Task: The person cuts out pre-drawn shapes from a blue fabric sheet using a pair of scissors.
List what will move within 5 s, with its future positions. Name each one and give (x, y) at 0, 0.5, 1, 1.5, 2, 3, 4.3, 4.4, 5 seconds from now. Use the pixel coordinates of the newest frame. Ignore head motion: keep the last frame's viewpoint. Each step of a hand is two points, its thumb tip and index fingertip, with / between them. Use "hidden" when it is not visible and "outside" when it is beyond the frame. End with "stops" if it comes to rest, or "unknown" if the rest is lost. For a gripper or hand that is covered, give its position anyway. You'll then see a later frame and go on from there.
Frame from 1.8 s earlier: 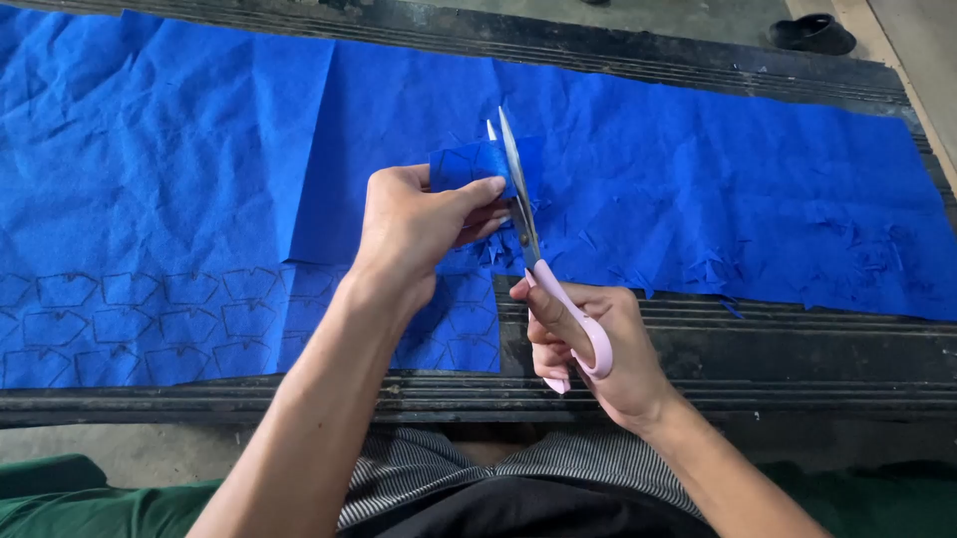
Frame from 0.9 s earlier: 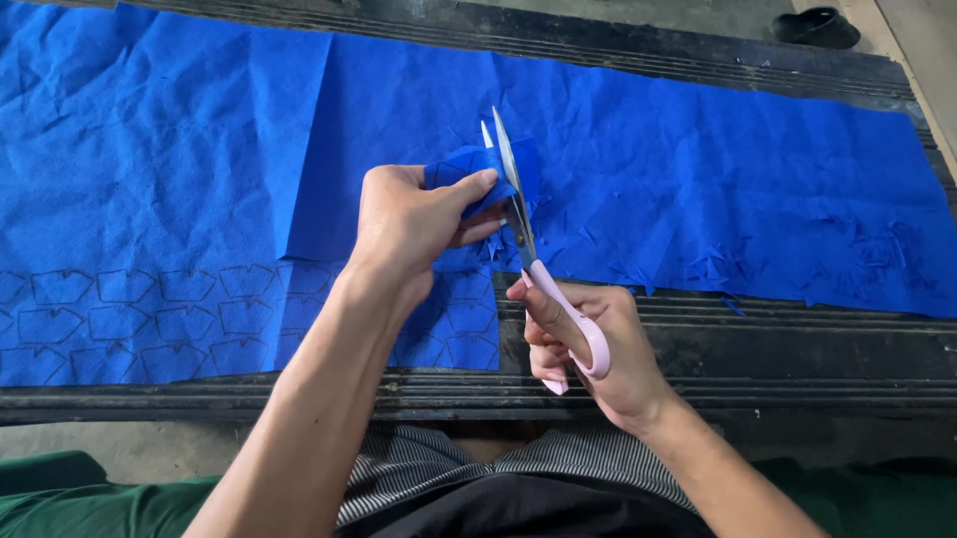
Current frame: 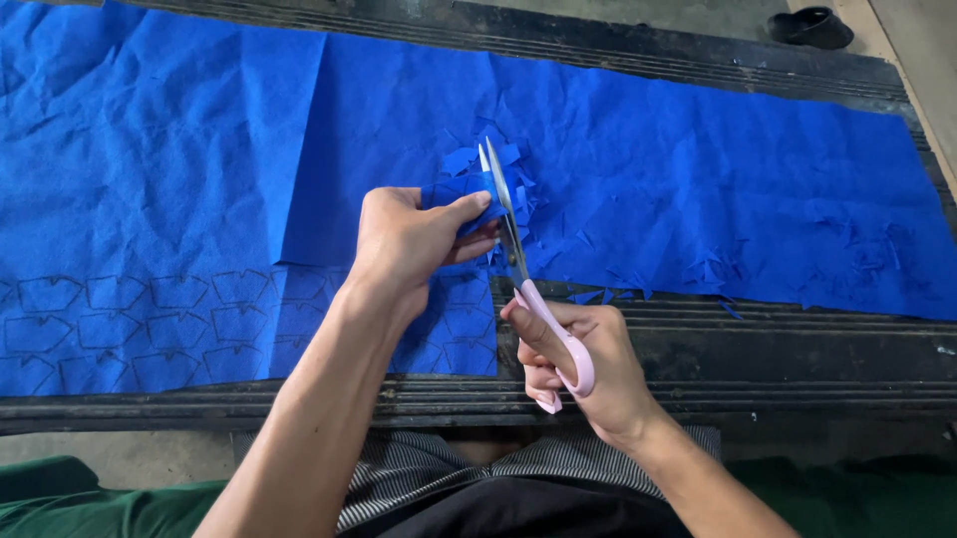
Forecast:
pink-handled scissors: (516, 266) (522, 269) (553, 253) (551, 256) (586, 212) (555, 216) (535, 240) stops
blue fabric strip with drawn outlines: (461, 197) (435, 238) hidden hidden hidden hidden hidden hidden hidden
small blue fabric cutout: hidden hidden (487, 206) (497, 201) (506, 143) (489, 135) (501, 158) stops
left hand: (482, 197)/(471, 217) (450, 249)/(442, 258) (469, 237)/(445, 203) (494, 222)/(485, 205) (475, 134)/(475, 135) (495, 147)/(480, 153) (504, 169)/(474, 179) stops
right hand: (516, 317)/(501, 335) (520, 318)/(509, 336) (531, 288)/(540, 329) (531, 295)/(530, 314) (557, 247)/(549, 249) (541, 252)/(518, 254) (546, 273)/(496, 295) (548, 271)/(499, 288) (539, 271)/(506, 295)

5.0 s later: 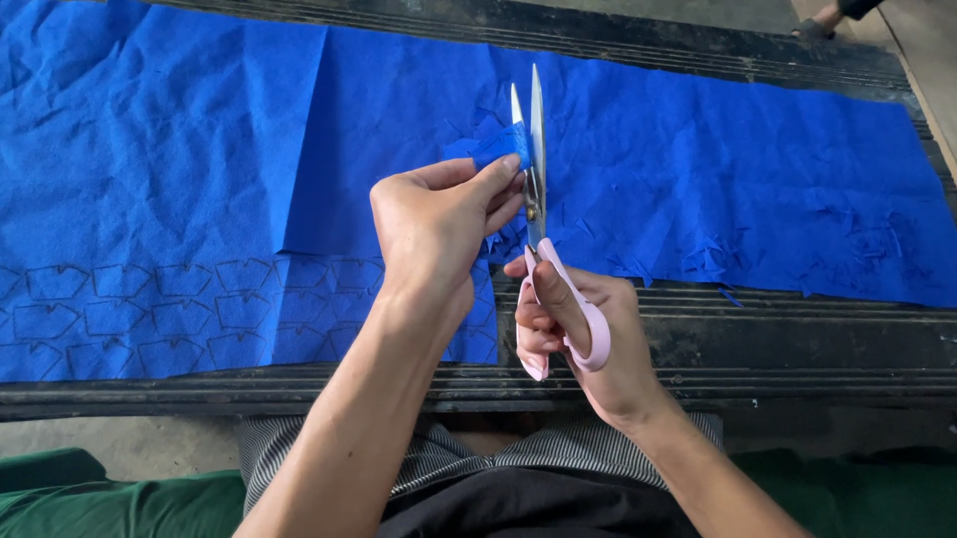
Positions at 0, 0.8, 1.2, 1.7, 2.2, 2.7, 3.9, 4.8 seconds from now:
small blue fabric cutout: (502, 148) (500, 156) (498, 154) (474, 155) (494, 150) (494, 151) (491, 151) (486, 152)
left hand: (508, 159)/(480, 170) (502, 169)/(491, 177) (502, 163)/(495, 166) (486, 177)/(481, 171) (503, 171)/(477, 176) (503, 169)/(477, 175) (502, 172)/(476, 178) (494, 171)/(481, 169)
right hand: (540, 257)/(507, 283) (546, 263)/(521, 280) (546, 269)/(509, 279) (538, 276)/(509, 310) (536, 273)/(517, 330) (543, 266)/(530, 334) (536, 277)/(512, 304) (536, 277)/(513, 296)

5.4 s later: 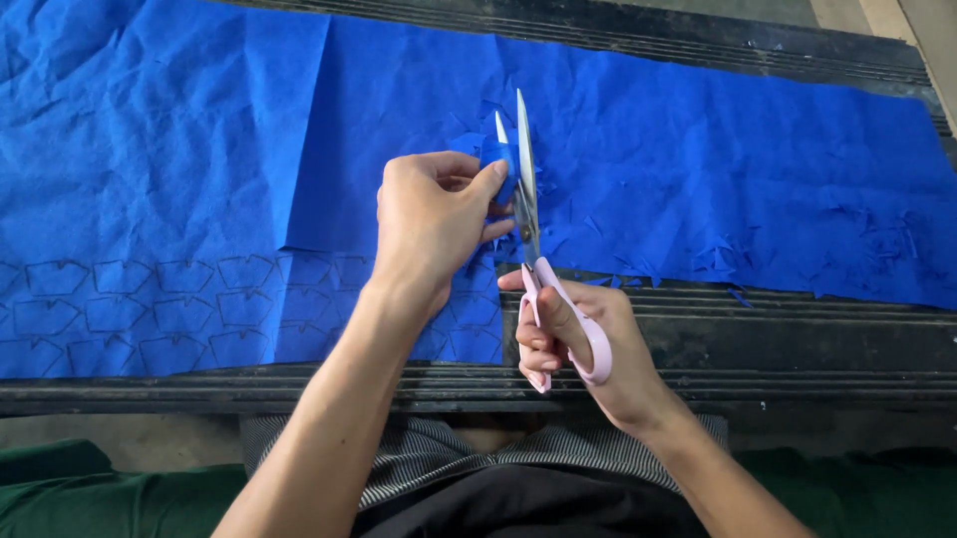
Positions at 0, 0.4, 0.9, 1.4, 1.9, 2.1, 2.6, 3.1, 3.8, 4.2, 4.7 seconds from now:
small blue fabric cutout: (499, 163) (503, 166) (503, 165) (504, 159) (500, 158) (499, 161) (480, 150) (490, 161) (502, 169) stops
left hand: (501, 165)/(494, 175) (507, 169)/(496, 179) (508, 171)/(500, 180) (507, 162)/(501, 175) (508, 161)/(502, 174) (505, 166)/(499, 176) (469, 174)/(473, 154) (480, 187)/(480, 167) (495, 181)/(490, 172) stops
right hand: (540, 275)/(530, 340) (540, 274)/(535, 339) (537, 276)/(537, 340) (533, 277)/(522, 313) (528, 279)/(519, 312) (525, 283)/(521, 315) (543, 280)/(516, 285) (539, 294)/(496, 307) (555, 293)/(492, 293) (555, 292)/(494, 292) (539, 269)/(539, 338)

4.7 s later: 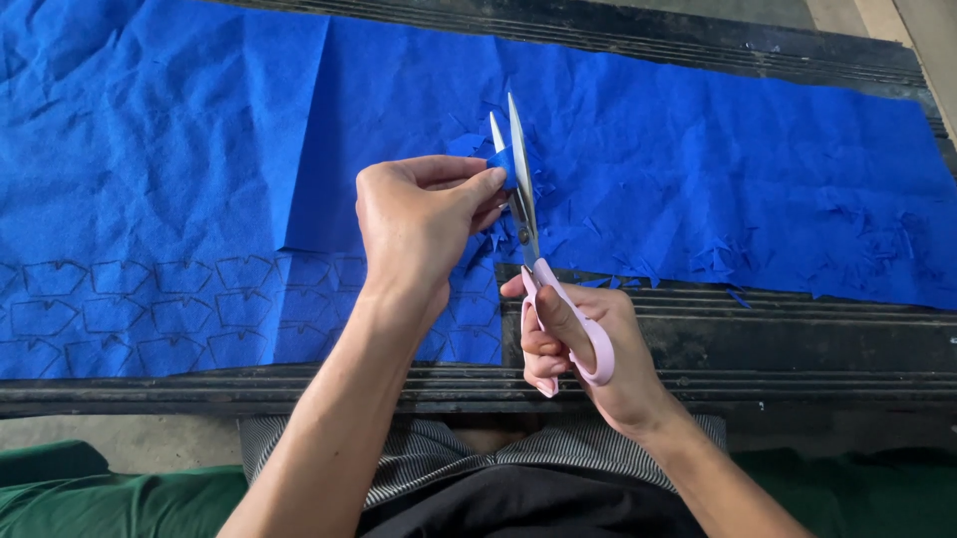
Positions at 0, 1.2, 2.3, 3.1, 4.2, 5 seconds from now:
pink-handled scissors: (529, 248) (527, 255) (532, 245) (536, 248) (597, 144) (599, 139)
small blue fabric cutout: (502, 167) (504, 149) (503, 163) (507, 165) (540, 181) (520, 161)
left hand: (493, 180)/(484, 170) (478, 158)/(476, 146) (494, 174)/(489, 163) (496, 175)/(490, 163) (522, 195)/(516, 195) (515, 169)/(521, 173)
right hand: (537, 270)/(536, 339) (546, 288)/(503, 301) (545, 268)/(529, 329) (548, 273)/(538, 336) (539, 210)/(566, 166) (544, 226)/(576, 162)

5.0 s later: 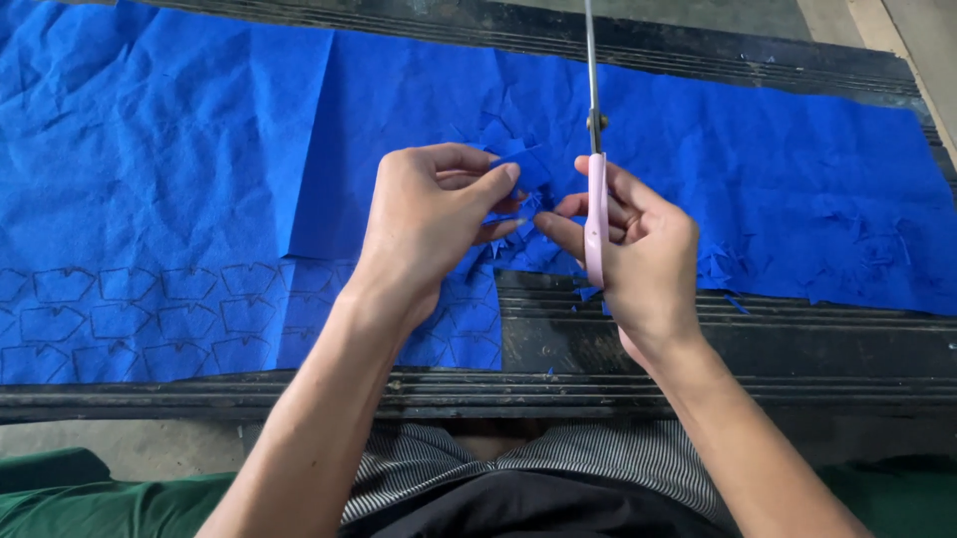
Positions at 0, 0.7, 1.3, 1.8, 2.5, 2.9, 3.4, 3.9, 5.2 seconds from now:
pink-handled scissors: (595, 142) (550, 205) (540, 222) (542, 225) (543, 230) (537, 235) (592, 223) (575, 232) (536, 243)
small blue fabric cutout: (517, 164) (510, 142) (507, 138) (504, 144) (500, 144) (499, 148) (491, 205) hidden hidden
left hand: (512, 172)/(519, 176) (503, 145)/(490, 137) (504, 141)/(486, 135) (505, 145)/(488, 141) (504, 147)/(489, 143) (501, 155)/(481, 147) (479, 211)/(473, 194) (447, 248)/(407, 215) (490, 150)/(486, 134)
right hand: (541, 228)/(573, 165) (553, 252)/(505, 248) (569, 269)/(496, 258) (569, 271)/(505, 272) (550, 280)/(512, 281) (538, 291)/(511, 287) (575, 258)/(557, 269) (550, 278)/(547, 271) (535, 292)/(496, 275)

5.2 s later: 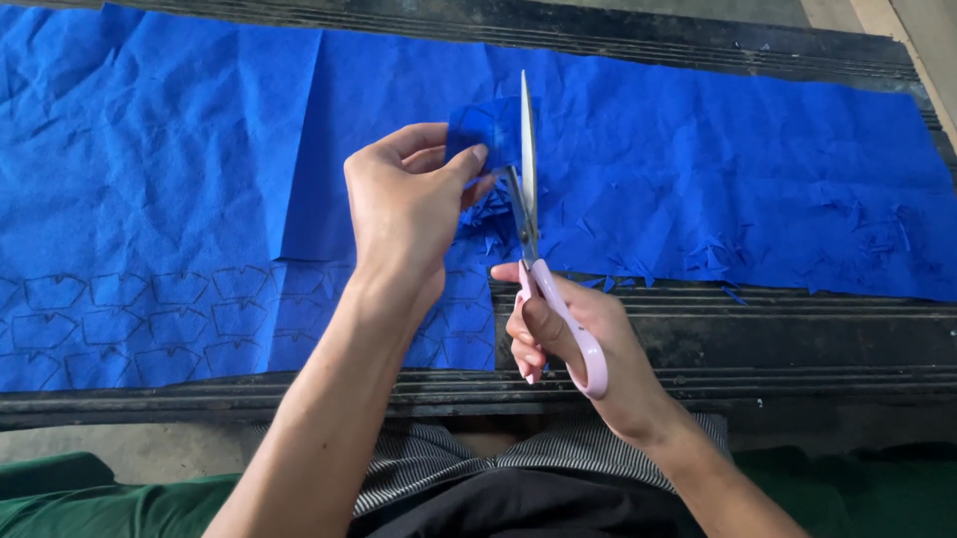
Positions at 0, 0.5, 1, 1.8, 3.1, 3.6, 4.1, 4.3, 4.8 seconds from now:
pink-handled scissors: (528, 247) (532, 234) (532, 242) (533, 243) (527, 243) (526, 254) (528, 253) (526, 253) (512, 264)
blue fabric strip with drawn outlines: (490, 131) (503, 139) (503, 158) (501, 160) (495, 158) (495, 171) (497, 169) (494, 170) (480, 190)
left hand: (481, 155)/(477, 139) (497, 159)/(464, 143) (498, 165)/(482, 157) (497, 166)/(472, 158) (488, 167)/(467, 159) (486, 171)/(464, 162) (493, 170)/(469, 163) (491, 167)/(471, 163) (477, 191)/(457, 186)
right hand: (528, 296)/(490, 278) (537, 279)/(490, 269) (546, 288)/(493, 278) (547, 291)/(493, 279) (529, 298)/(502, 292) (529, 312)/(499, 302) (530, 310)/(503, 301) (528, 309)/(501, 305) (514, 313)/(494, 322)

